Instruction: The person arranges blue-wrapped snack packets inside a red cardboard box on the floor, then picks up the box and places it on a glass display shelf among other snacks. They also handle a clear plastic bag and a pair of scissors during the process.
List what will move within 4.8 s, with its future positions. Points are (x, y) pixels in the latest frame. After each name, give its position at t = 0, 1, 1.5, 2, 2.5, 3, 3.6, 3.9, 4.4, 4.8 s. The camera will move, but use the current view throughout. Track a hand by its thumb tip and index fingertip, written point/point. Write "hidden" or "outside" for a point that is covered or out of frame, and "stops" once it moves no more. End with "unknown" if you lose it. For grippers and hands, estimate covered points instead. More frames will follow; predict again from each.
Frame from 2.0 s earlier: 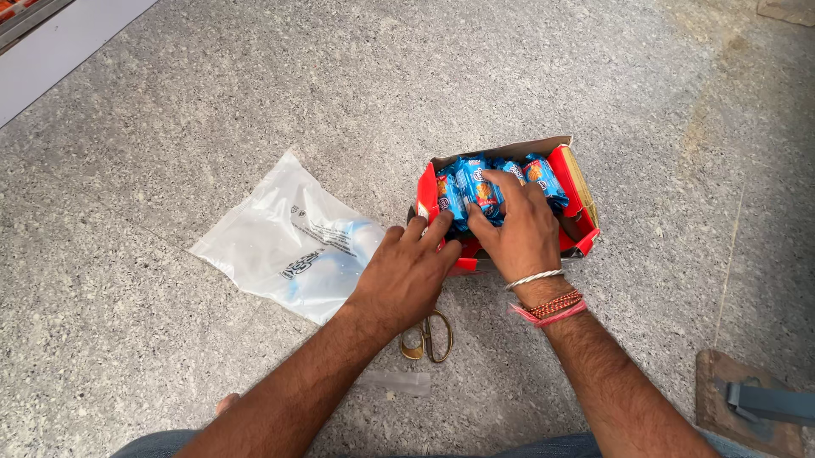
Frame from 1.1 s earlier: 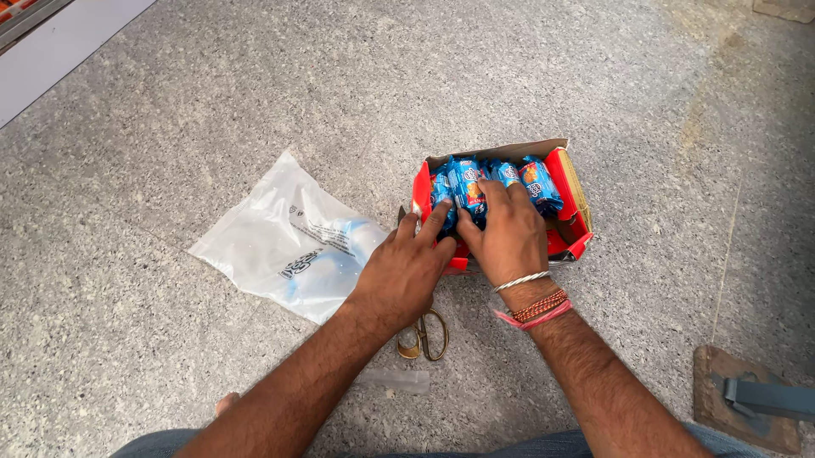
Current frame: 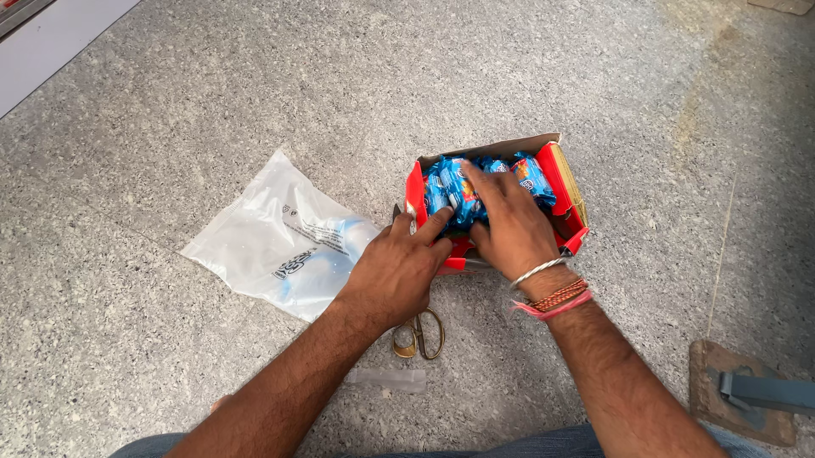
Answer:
left hand: (416, 276)/(434, 256) (418, 275)/(437, 252) (418, 277)/(447, 245) (419, 278)/(445, 248) (420, 276)/(443, 252) (426, 273)/(441, 252) (429, 286)/(435, 261) (431, 286)/(441, 254) (432, 290)/(443, 254) (436, 284)/(440, 265)
right hand: (478, 232)/(471, 164) (525, 206)/(535, 170) (526, 204)/(536, 169) (492, 222)/(486, 175) (491, 215)/(500, 199) (497, 206)/(499, 193) (501, 211)/(486, 184) (504, 215)/(479, 183) (482, 231)/(461, 186) (465, 245)/(448, 190)

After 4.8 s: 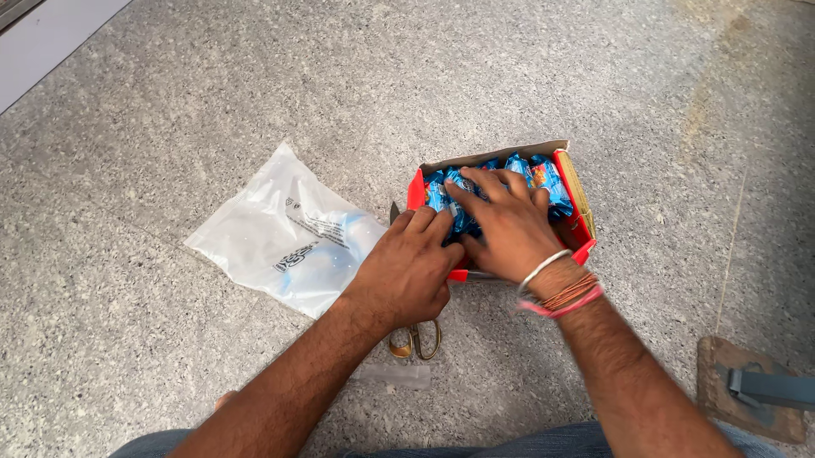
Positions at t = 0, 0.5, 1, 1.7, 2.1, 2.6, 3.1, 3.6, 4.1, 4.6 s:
red cardboard box: (500, 211) (500, 213) (501, 216) (501, 213) (497, 210) (493, 209) (489, 208) (486, 210) stops
left hand: (439, 283)/(444, 264) (436, 281)/(449, 259) (434, 279)/(452, 249) (439, 272)/(449, 259) (434, 275)/(446, 263) (432, 277)/(449, 259) (433, 279)/(449, 258) (431, 281)/(451, 258) (435, 280)/(445, 254) (442, 282)/(453, 258)
right hand: (468, 244)/(453, 188) (471, 219)/(491, 161) (495, 219)/(501, 175) (499, 221)/(501, 193) (481, 231)/(492, 216) (526, 213)/(540, 206) (556, 201)/(561, 178) (539, 206)/(564, 190) (536, 234)/(536, 223) (488, 239)/(499, 230)

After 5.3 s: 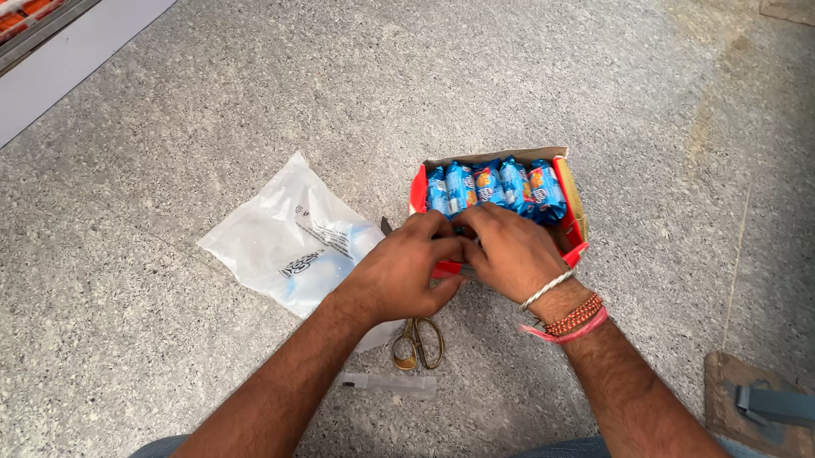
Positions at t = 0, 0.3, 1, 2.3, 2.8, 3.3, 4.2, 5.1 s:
blue snack packet: hidden hidden (377, 278) (381, 287) (451, 208) (489, 190) (481, 184) (479, 186)
left hand: (450, 285)/(456, 262) (376, 184)/(365, 180) (346, 275)/(348, 227) (355, 265)/(362, 242) (368, 264)/(365, 239) (375, 264)/(366, 236) stops
right hand: (465, 246)/(462, 222) (426, 260)/(431, 259) (408, 325)/(363, 287) (382, 333)/(383, 291) (475, 207)/(476, 211) (510, 178)/(504, 196) (474, 207)/(503, 189) (470, 214)/(500, 177)

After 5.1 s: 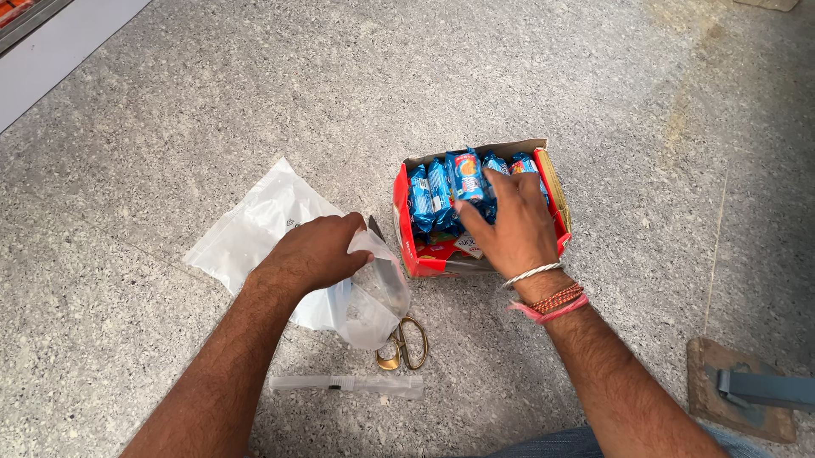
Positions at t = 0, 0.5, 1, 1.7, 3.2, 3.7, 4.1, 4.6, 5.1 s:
translucent Good Day plastic bag: (288, 248) (292, 241) (299, 247) (271, 245) (259, 240) stops
blue snack packet: hidden hidden hidden (429, 242) (492, 164) stops
left hand: (367, 259)/(356, 232) (383, 254)/(378, 246) (399, 278)/(396, 271) (371, 250)/(360, 227) (418, 272)/(411, 246) (415, 273)/(410, 250) (415, 275)/(409, 252) (418, 271)/(411, 253) (411, 273)/(409, 258)
right hand: (459, 205)/(489, 166) (370, 322)/(356, 301) (380, 337)/(383, 337) (438, 270)/(419, 237) (454, 218)/(471, 156) (479, 215)/(458, 175) (479, 234)/(460, 173) (445, 220)/(469, 154) (439, 213)/(484, 158)

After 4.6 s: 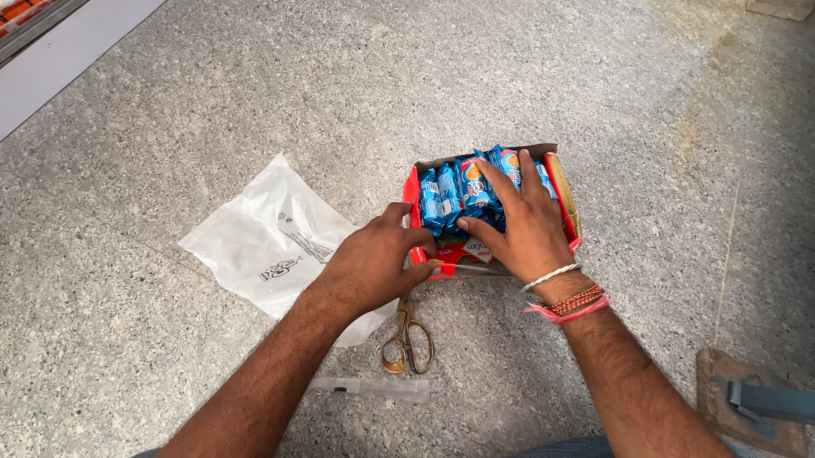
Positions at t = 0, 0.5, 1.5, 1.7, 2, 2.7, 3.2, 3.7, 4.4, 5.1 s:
red cardboard box: (492, 212) (490, 214) (490, 214) (490, 213) (491, 211) (491, 221) (505, 202) (532, 172) (511, 210) (511, 210)
translucent Good Day plastic bag: (280, 246) (280, 246) (280, 246) (280, 246) (280, 246) (280, 246) (300, 233) (393, 206) (355, 164) (395, 139)
blue snack packet: (475, 184) (473, 184) (500, 177) (497, 175) (501, 171) (555, 120) stops
blue snack packet: (508, 169) (506, 166) (532, 159) (527, 157) (534, 154) (557, 139) (589, 117) stops
left hand: (433, 274)/(426, 256) (426, 275)/(424, 261) (432, 278)/(429, 260) (433, 276)/(429, 260) (433, 277)/(429, 258) (387, 249)/(373, 212) (323, 191)/(335, 175) (395, 204)/(410, 194) (280, 126)/(287, 131) (271, 91)/(292, 74)
right hand: (459, 223)/(483, 158) (454, 216)/(498, 162) (490, 196)/(532, 158) (484, 195)/(542, 147) (494, 186)/(533, 145) (480, 182)/(493, 150) (405, 280)/(412, 241) (464, 185)/(446, 213) (436, 225)/(435, 166) (569, 126)/(559, 101)

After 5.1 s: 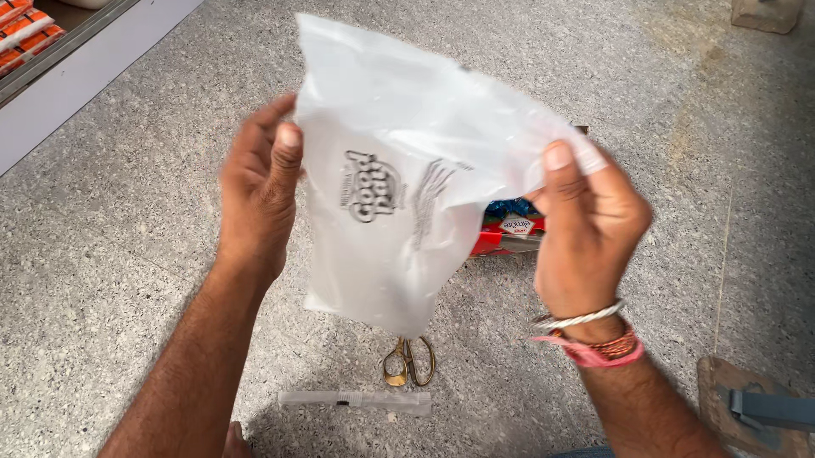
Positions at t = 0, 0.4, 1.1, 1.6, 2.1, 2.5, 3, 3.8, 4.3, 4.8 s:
translucent Good Day plastic bag: (401, 172) (428, 164) (432, 135) (409, 146) (425, 213) (420, 208) (436, 228) (392, 197) (372, 208) (410, 233)
left hand: (285, 131)/(302, 115) (346, 217)/(359, 250) (301, 185)/(303, 183) (276, 167)/(267, 165) (323, 198)/(331, 153) (299, 174)/(295, 138) (276, 164)/(276, 154) (341, 177)/(341, 186) (295, 151)/(297, 164) (334, 190)/(315, 173)
right hand: (557, 155)/(547, 133) (589, 145)/(568, 130) (567, 180)/(559, 154) (561, 169)/(553, 166) (562, 164)/(555, 148) (553, 177)/(544, 171) (583, 159)/(561, 175) (509, 193)/(528, 190) (440, 224)/(441, 202) (491, 197)/(503, 169)

